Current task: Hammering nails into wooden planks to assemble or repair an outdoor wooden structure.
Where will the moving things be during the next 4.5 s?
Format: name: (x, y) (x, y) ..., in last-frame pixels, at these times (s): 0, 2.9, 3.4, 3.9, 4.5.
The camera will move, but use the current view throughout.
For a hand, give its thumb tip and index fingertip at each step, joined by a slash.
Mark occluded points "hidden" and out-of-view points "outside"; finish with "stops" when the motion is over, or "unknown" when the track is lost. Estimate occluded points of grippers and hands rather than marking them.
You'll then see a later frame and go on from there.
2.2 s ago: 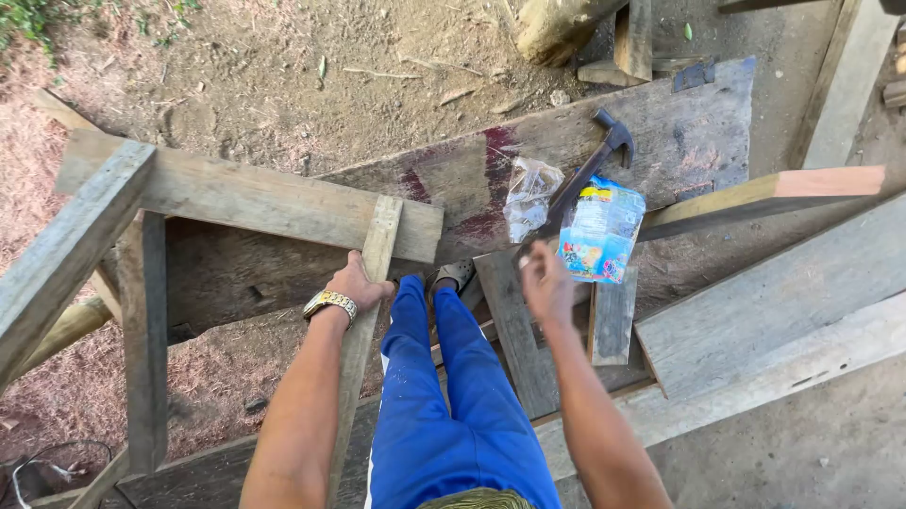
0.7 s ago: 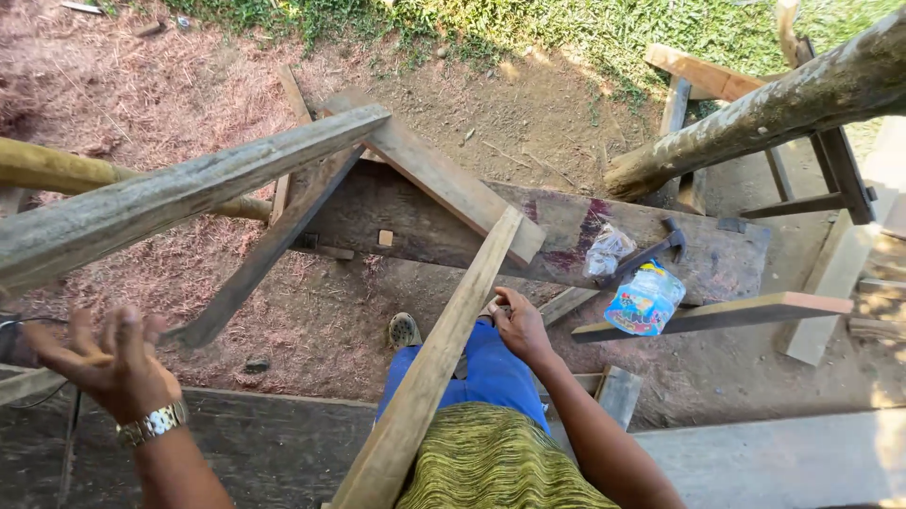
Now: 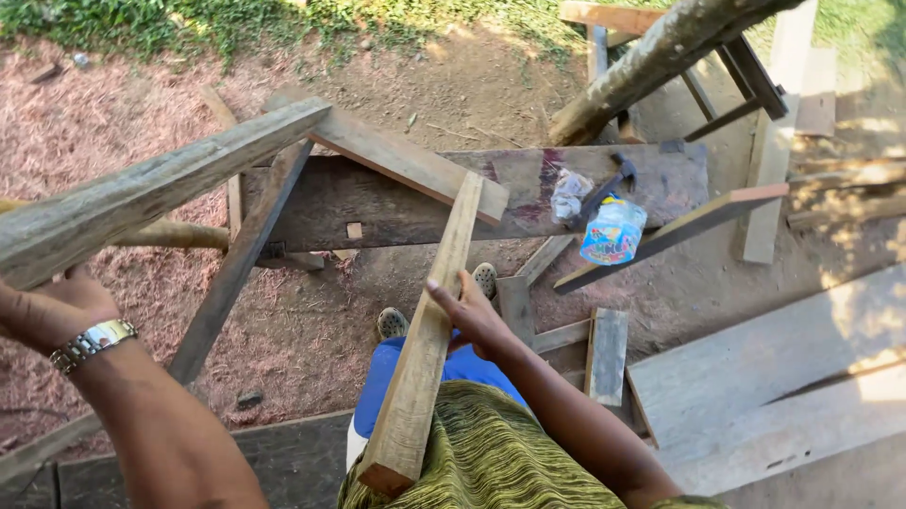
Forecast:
wooden frame with legs: (396, 160) (390, 231) (379, 241) (381, 252) (407, 290)
right hand: (432, 282)/(455, 271) (453, 127)/(471, 104) (454, 88)/(489, 55) (458, 71)/(483, 43) (425, 90)/(452, 49)

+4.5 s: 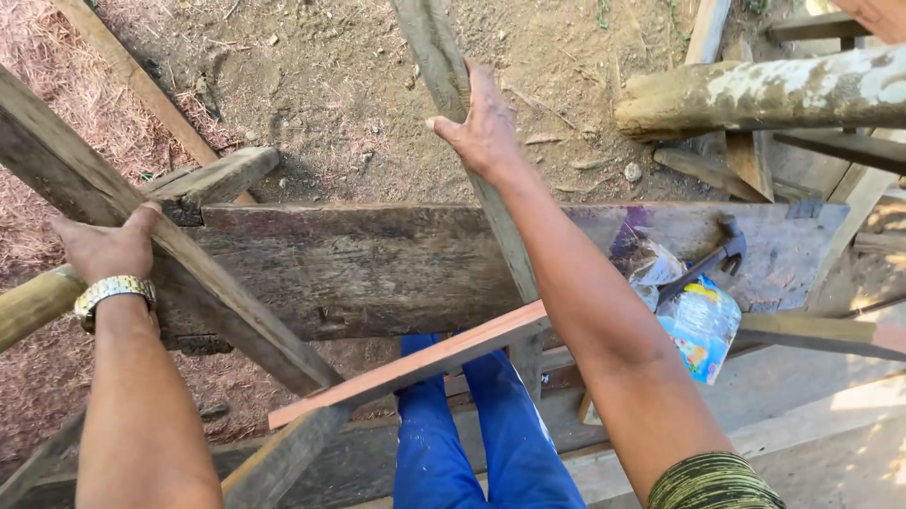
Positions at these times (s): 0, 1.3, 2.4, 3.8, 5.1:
wooden frame with legs: (411, 368) (417, 315) (480, 276) (493, 276) (493, 276)
long wooden beam with angled end: (807, 334) (807, 334) (896, 338) outside (492, 246)
left hand: (152, 214)/(48, 218) (426, 328)/(406, 304) (505, 284)/(483, 262) (658, 484)/(681, 484) (398, 313)/(369, 184)
right hand: (430, 123)/(471, 53) (701, 376)/(708, 376) (815, 309)/(849, 311) outside (589, 267)/(584, 255)

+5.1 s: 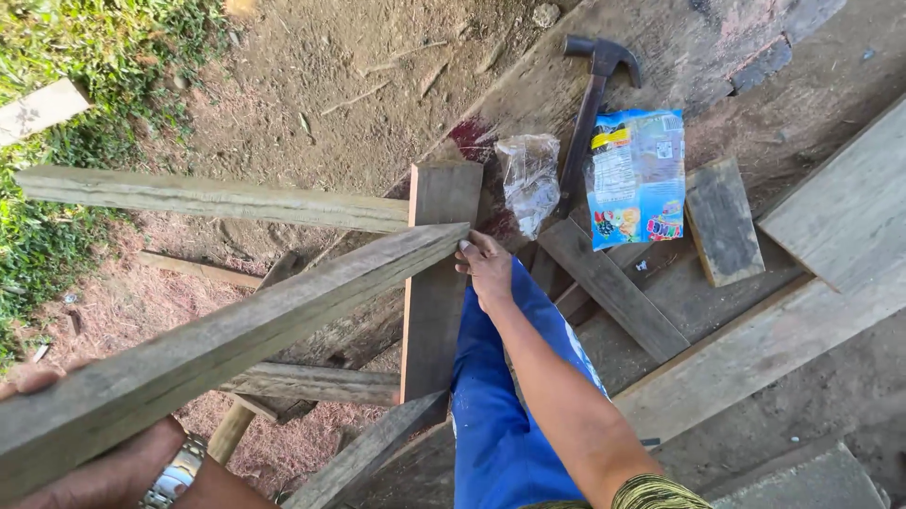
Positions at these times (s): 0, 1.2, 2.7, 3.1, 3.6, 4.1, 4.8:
long wooden beam with angled end: (241, 336) (233, 310) (249, 303) (284, 286) (305, 286) (294, 291) (310, 313)
claw hammer: (586, 116) (586, 116) (595, 142) (516, 292) (494, 277) (505, 263) (502, 230)
left hand: (10, 486)/(19, 406) (40, 412)/(54, 352) (43, 390)/(31, 352) (55, 363)/(28, 334) (60, 369)/(52, 317) (45, 383)/(24, 341) (47, 429)/(25, 370)
right hand: (465, 243)/(464, 231) (472, 238)/(472, 227) (581, 115)/(608, 102) (502, 287)/(502, 296) (485, 282)/(489, 298) (485, 262)/(487, 261) (480, 228)/(482, 219)

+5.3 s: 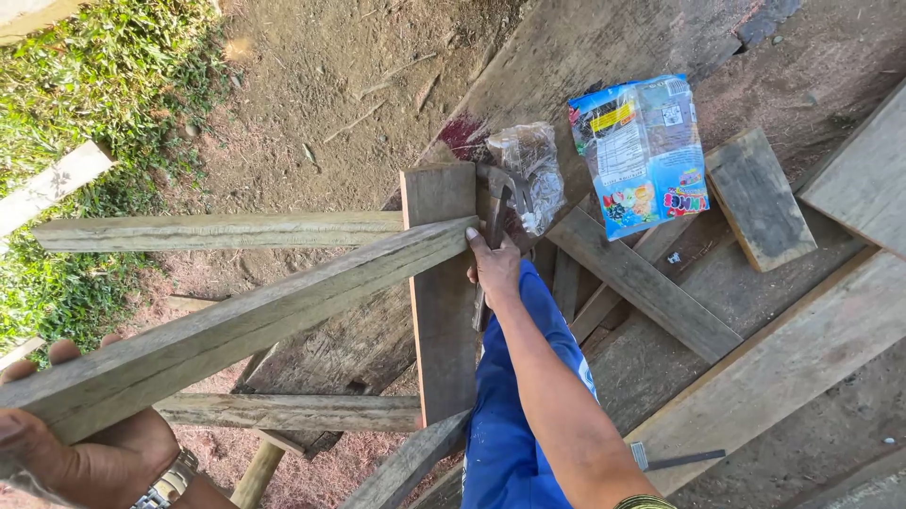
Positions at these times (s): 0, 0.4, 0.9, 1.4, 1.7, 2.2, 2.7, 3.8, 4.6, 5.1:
long wooden beam with angled end: (255, 318) (244, 375) (228, 375) (293, 369) (215, 411) stops
claw hammer: (493, 233) (503, 274) (483, 279) (492, 291) (474, 302) (469, 283) (681, 257) (604, 209) (449, 312) (469, 296)
left hand: (22, 433)/(17, 386) (25, 486)/(39, 456) (82, 378)/(119, 350) (273, 332)/(249, 367) (371, 326)/(330, 314) (421, 338)/(398, 338) stops
right hand: (470, 232)/(476, 225) (483, 268)/(484, 266) (479, 292)/(470, 288) (501, 297)/(481, 327) (488, 307)/(462, 335) (474, 296)/(463, 315) (595, 305)/(531, 260) (553, 291)/(498, 292) (462, 319)/(458, 349) (472, 316)/(465, 340)

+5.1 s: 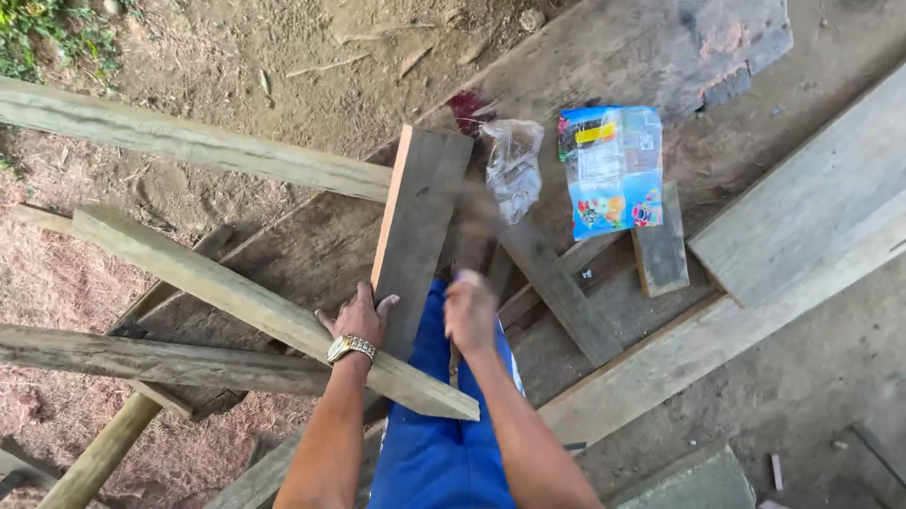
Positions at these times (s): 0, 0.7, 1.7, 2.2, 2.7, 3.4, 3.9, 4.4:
claw hammer: (471, 262) (456, 299) (450, 280) (550, 222) (638, 252) (463, 291) (464, 265) (499, 260)
right hand: (475, 281)/(456, 304) (456, 290)/(452, 321) (471, 305)/(454, 315) (518, 255)/(488, 265) (560, 268)/(519, 267) (465, 288)/(458, 306) (472, 287)/(459, 313) (480, 285)/(464, 298)

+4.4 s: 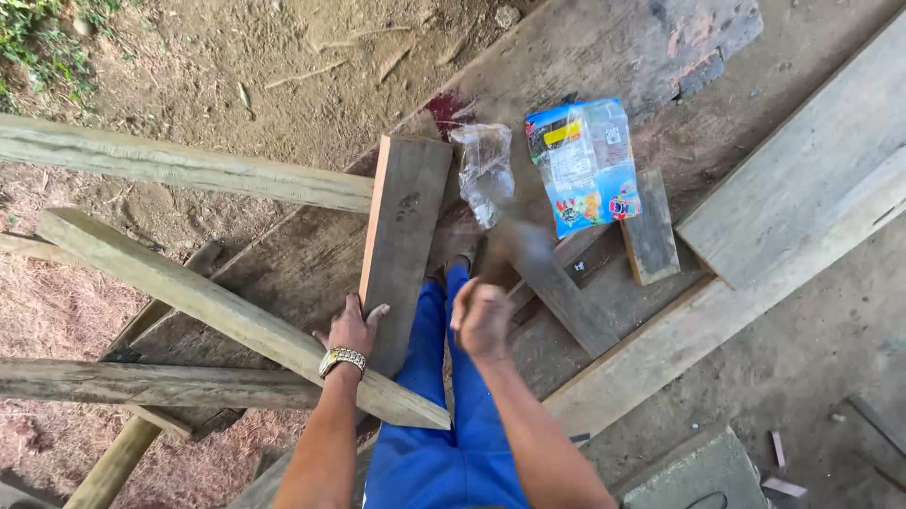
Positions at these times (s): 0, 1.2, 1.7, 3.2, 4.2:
long wooden beam with angled end: (243, 321) (270, 304) (233, 271) (214, 274) (272, 283)
claw hammer: (495, 262) (455, 376) (495, 331) (534, 279) (532, 264)
left hand: (389, 305)/(361, 305) (298, 295)/(279, 311) (272, 286)/(273, 259) (194, 290)/(151, 275) (263, 278)/(240, 300)
right hand: (476, 287)/(460, 300) (437, 401)/(448, 391) (477, 345)/(485, 352) (515, 296)/(523, 294) (506, 278)/(506, 273)

